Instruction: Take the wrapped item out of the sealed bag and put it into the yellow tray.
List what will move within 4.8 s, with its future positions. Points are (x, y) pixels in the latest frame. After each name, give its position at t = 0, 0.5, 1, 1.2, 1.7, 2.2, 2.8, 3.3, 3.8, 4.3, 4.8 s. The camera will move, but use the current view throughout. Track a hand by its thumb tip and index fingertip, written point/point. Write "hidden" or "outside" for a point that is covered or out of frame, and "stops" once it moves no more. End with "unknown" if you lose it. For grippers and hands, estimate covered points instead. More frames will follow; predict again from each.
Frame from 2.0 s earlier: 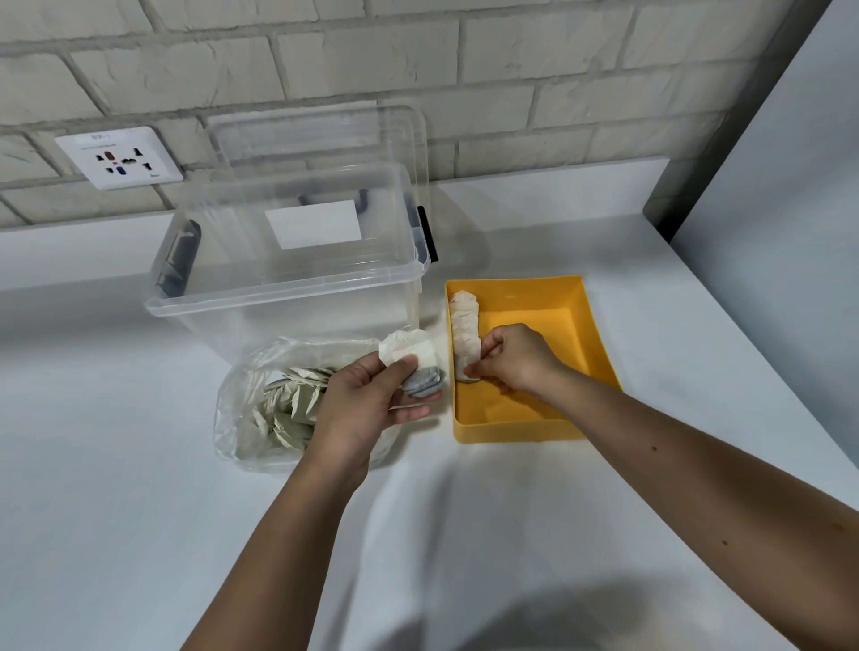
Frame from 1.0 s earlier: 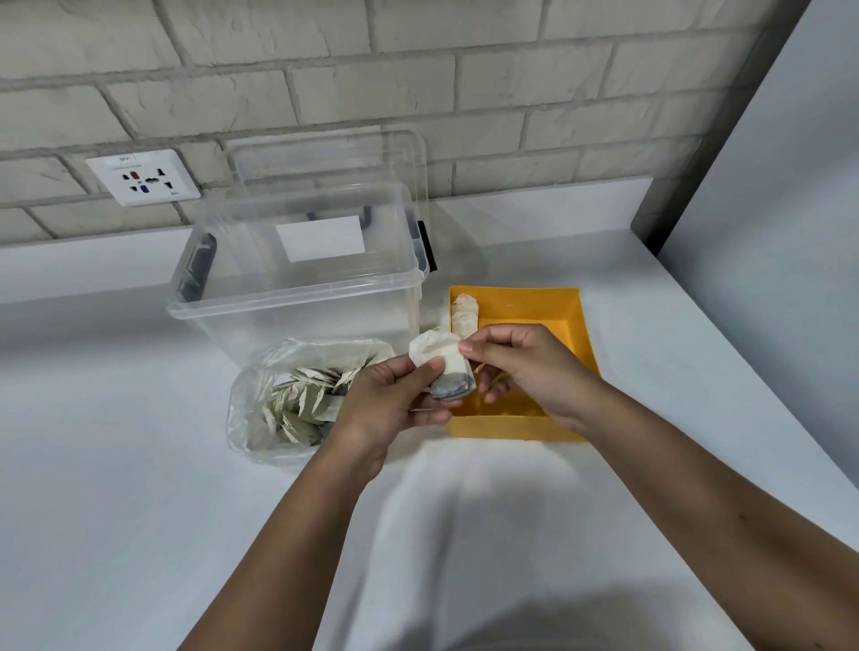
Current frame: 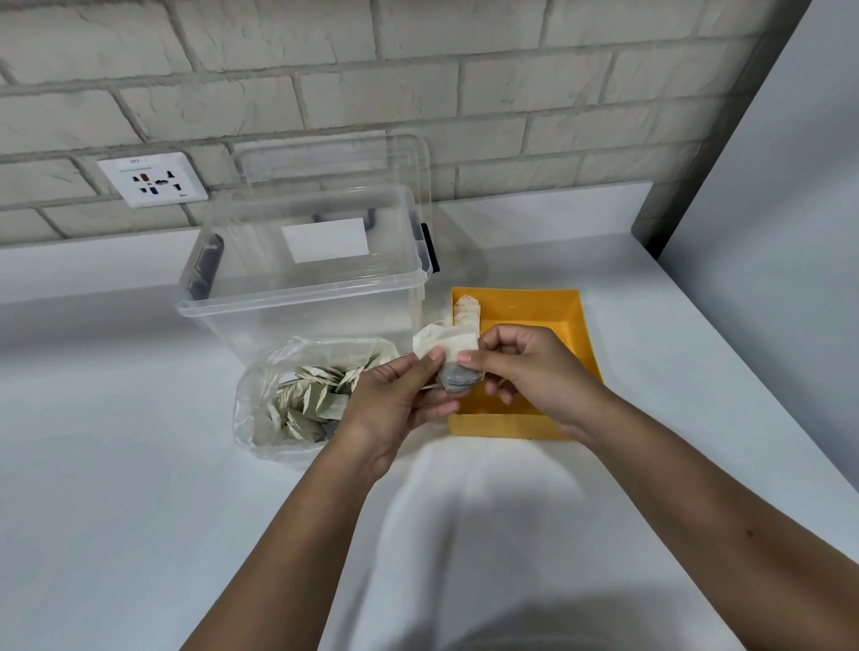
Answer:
first stack of white tea bags: (438, 352) (404, 352) (414, 362) (419, 364) (427, 347) (423, 355) (421, 359) (442, 356) (483, 382) (472, 386) hidden
white tea bag: (459, 360) (481, 363) (466, 357) (466, 357) (466, 357) (466, 358) hidden hidden hidden hidden hidden
white tea bag: hidden hidden hidden hidden (459, 343) (504, 366) (469, 373) (472, 382) hidden hidden hidden
left hand: (443, 352)/(456, 360) (403, 347)/(412, 353) (415, 357)/(422, 358) (418, 360)/(424, 361) (430, 347)/(441, 356) (424, 352)/(432, 363) (412, 362)/(428, 366) (433, 357)/(436, 362) (392, 340)/(398, 340) (324, 330)/(329, 330) (356, 400)/(343, 401)
right hand: (457, 357)/(472, 362) (483, 367)/(493, 366) (467, 362)/(482, 357) (465, 348)/(487, 340) (465, 338)/(476, 340) (506, 361)/(515, 365) (468, 363)/(477, 365) (459, 352)/(461, 348) (481, 386)/(488, 382) (466, 372)/(484, 352) (372, 400)/(360, 393)

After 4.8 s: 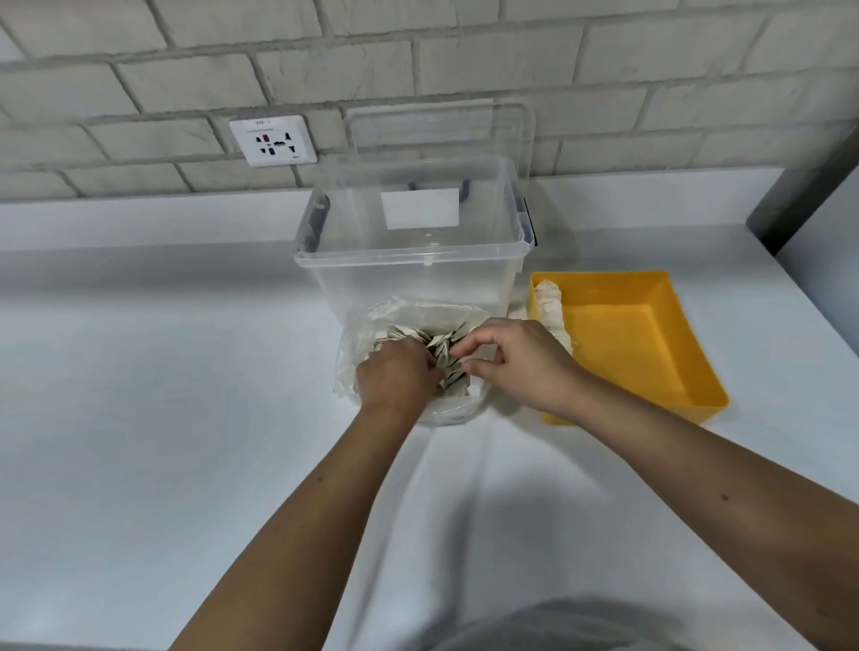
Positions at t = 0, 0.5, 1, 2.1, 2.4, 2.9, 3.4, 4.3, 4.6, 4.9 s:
second stack of white tea bags: hidden (424, 347) (396, 324) (441, 347) (423, 341) (429, 337) (382, 313) (403, 331) (420, 343) (419, 337)
white tea bag: hidden hidden hidden (466, 356) (477, 372) (453, 344) hidden hidden hidden hidden
left hand: (441, 363)/(427, 363) (412, 349)/(409, 348) (384, 321)/(385, 314) (436, 350)/(443, 341) (417, 336)/(423, 338) (428, 332)/(441, 335) (379, 327)/(379, 311) (396, 335)/(403, 330) (421, 340)/(431, 342) (427, 349)/(434, 336)
right hand: (463, 363)/(452, 355) (452, 358)/(455, 343) (454, 358)/(455, 350) (449, 355)/(443, 322) (472, 376)/(453, 345) (441, 340)/(433, 304) (446, 334)/(441, 327) (438, 345)/(435, 346) (430, 344)/(419, 325) (421, 342)/(413, 309)

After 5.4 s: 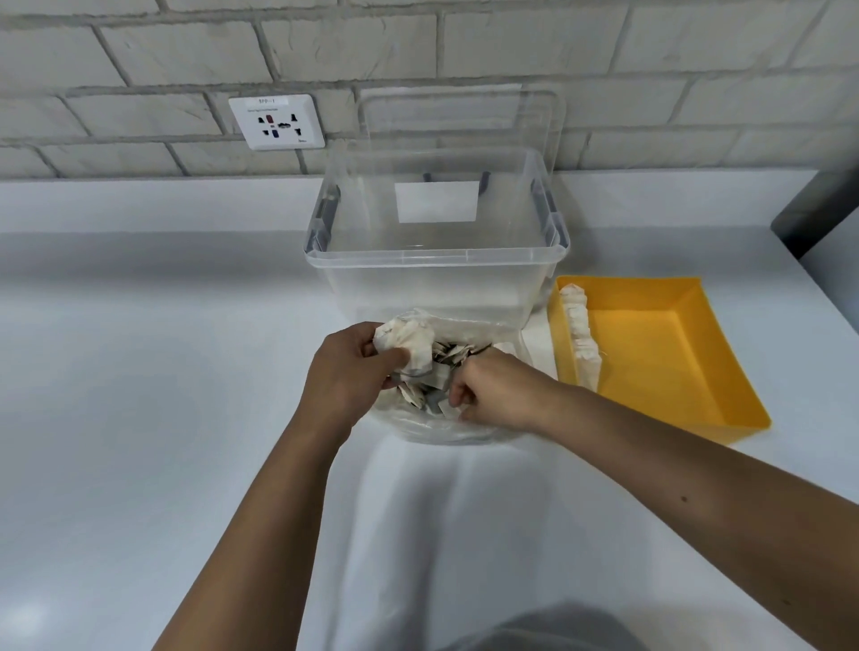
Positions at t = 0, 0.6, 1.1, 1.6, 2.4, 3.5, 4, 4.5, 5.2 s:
second stack of white tea bags: (407, 345) (411, 352) (410, 346) (490, 344) (541, 347) (559, 356) (535, 352) (529, 354) (539, 356)
white tea bag: hidden hidden (464, 378) (505, 329) (629, 358) (607, 382) hidden hidden hidden
white tea bag: hidden hidden hidden hidden hidden hidden (621, 364) (594, 390) (592, 384)
left hand: (401, 358)/(407, 338) (406, 365)/(411, 344) (403, 357)/(410, 341) (486, 350)/(498, 343) (534, 351)/(542, 337) (554, 357)/(558, 344) (536, 351)/(542, 341) (530, 351)/(536, 343) (530, 347)/(542, 348)
right hand: (466, 409)/(451, 404) (442, 408)/(473, 404) (463, 361)/(472, 366) (503, 342)/(507, 325) (626, 341)/(622, 335) (592, 338)/(592, 336) (625, 357)/(636, 355) (595, 383)/(604, 377) (592, 381)/(600, 350)

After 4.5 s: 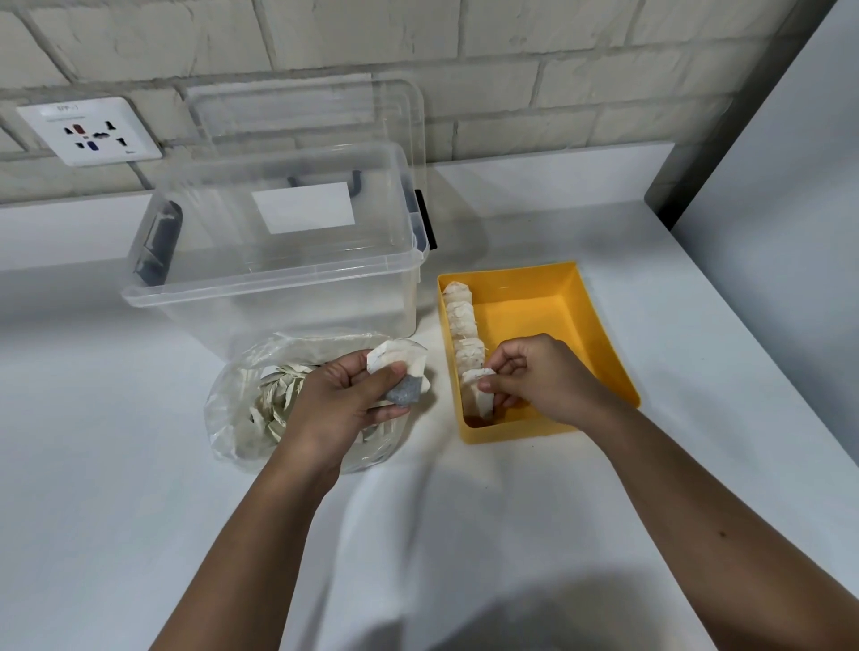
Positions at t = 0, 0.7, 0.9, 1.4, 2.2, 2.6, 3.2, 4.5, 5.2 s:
second stack of white tea bags: (400, 370) (410, 371) (428, 370) (443, 366) (422, 360) (424, 366) (476, 359) (472, 391) (473, 393)
white tea bag: hidden hidden hidden (451, 366) (474, 398) (473, 395) (478, 404) hidden hidden
left hand: (399, 367)/(406, 357) (398, 363)/(413, 362) (418, 361)/(432, 358) (442, 353)/(444, 345) (406, 347)/(411, 342) (411, 359)/(406, 356) (463, 342)/(466, 341) (441, 377)/(451, 354) (440, 373)/(447, 351)
right hand: (480, 386)/(487, 378) (474, 385)/(481, 350) (459, 347)/(461, 337) (456, 363)/(465, 346) (467, 392)/(478, 381) (466, 393)/(473, 373) (473, 358)/(479, 341) (470, 396)/(496, 378) (473, 380)/(487, 354)

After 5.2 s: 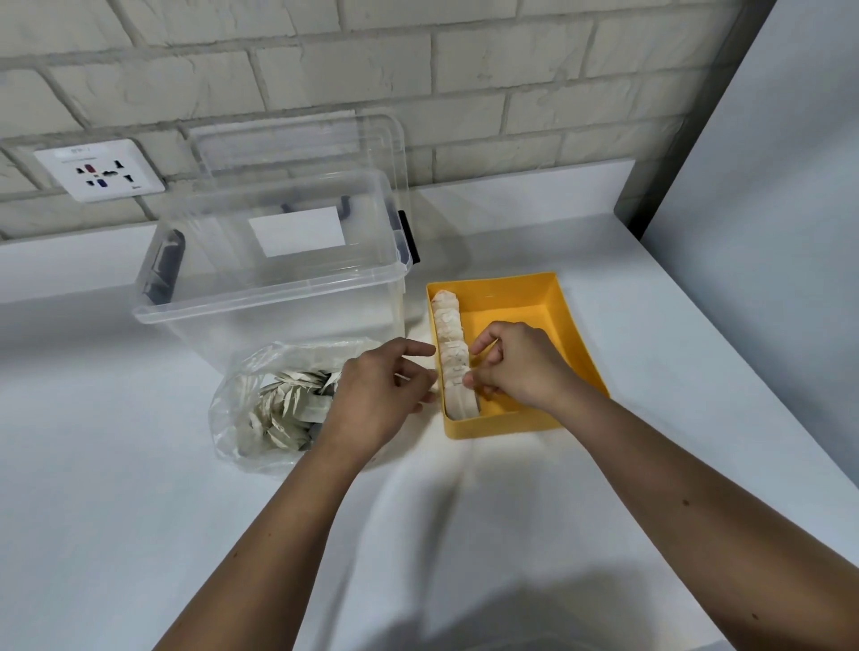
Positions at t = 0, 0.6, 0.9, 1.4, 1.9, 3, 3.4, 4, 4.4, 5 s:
third stack of white tea bags: hidden hidden hidden hidden (312, 366) (226, 368) (245, 375) (250, 380) (246, 381) (289, 385)
left hand: (427, 374)/(432, 354) (270, 400)/(277, 394) (310, 411)/(322, 399) (313, 420)/(308, 432) (299, 368)/(316, 371) (224, 377)/(235, 373) (235, 377)/(247, 377) (244, 381)/(250, 373) (235, 381)/(244, 376) (265, 376)/(285, 377)
right hand: (459, 381)/(471, 357) (360, 411)/(351, 404) (352, 424)/(340, 416) (353, 416)/(347, 414) (324, 382)/(326, 388) (289, 439)/(293, 415) (292, 397)/(300, 399) (297, 386)/(305, 383) (288, 445)/(293, 433) (304, 369)/(314, 372)

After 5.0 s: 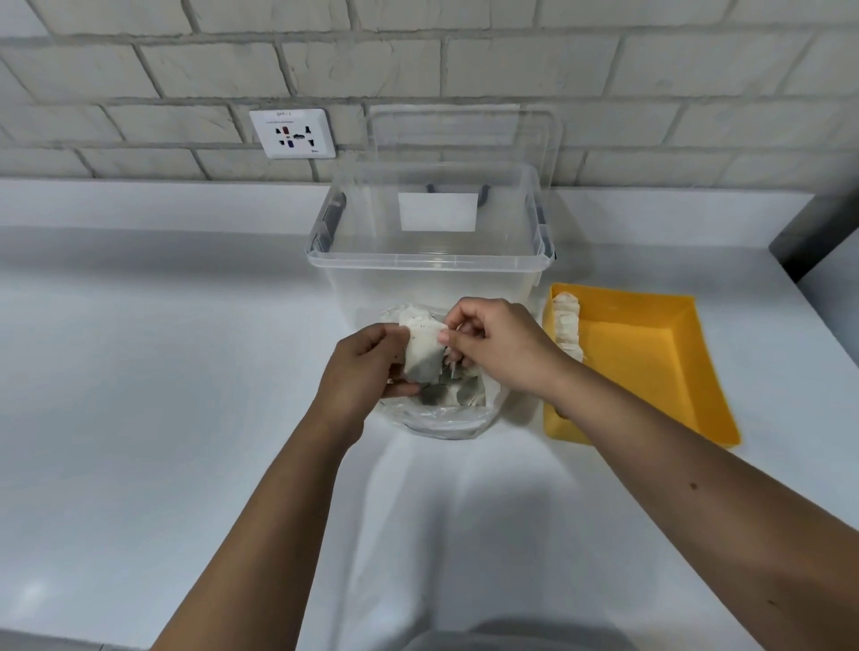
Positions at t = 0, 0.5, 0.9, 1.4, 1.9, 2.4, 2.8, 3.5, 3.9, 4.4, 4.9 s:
third stack of white tea bags: (421, 345) (415, 344) (406, 343) (399, 347) (479, 356) (554, 349) (556, 338) (556, 345) (557, 344) (572, 339) (591, 349)
white tea bag: hidden hidden hidden (444, 356) (495, 353) (567, 350) (624, 314) (592, 318) (590, 319) (612, 304) (612, 304)
left hand: (403, 332)/(418, 338) (410, 346)/(414, 337) (399, 347)/(404, 338) (390, 343)/(395, 346) (482, 344)/(498, 354) (563, 341)/(572, 346) (553, 330)/(565, 328) (548, 340)/(564, 337) (551, 340)/(561, 341) (561, 338)/(579, 341) (580, 341)/(597, 351)
right hand: (438, 334)/(447, 339) (455, 348)/(458, 345) (448, 395)/(440, 390) (446, 351)/(460, 342) (524, 368)/(518, 364) (572, 347)/(578, 347) (632, 323)/(639, 324) (600, 319)/(604, 323) (596, 319)/(602, 321) (609, 318)/(600, 316) (597, 335)/(608, 334)

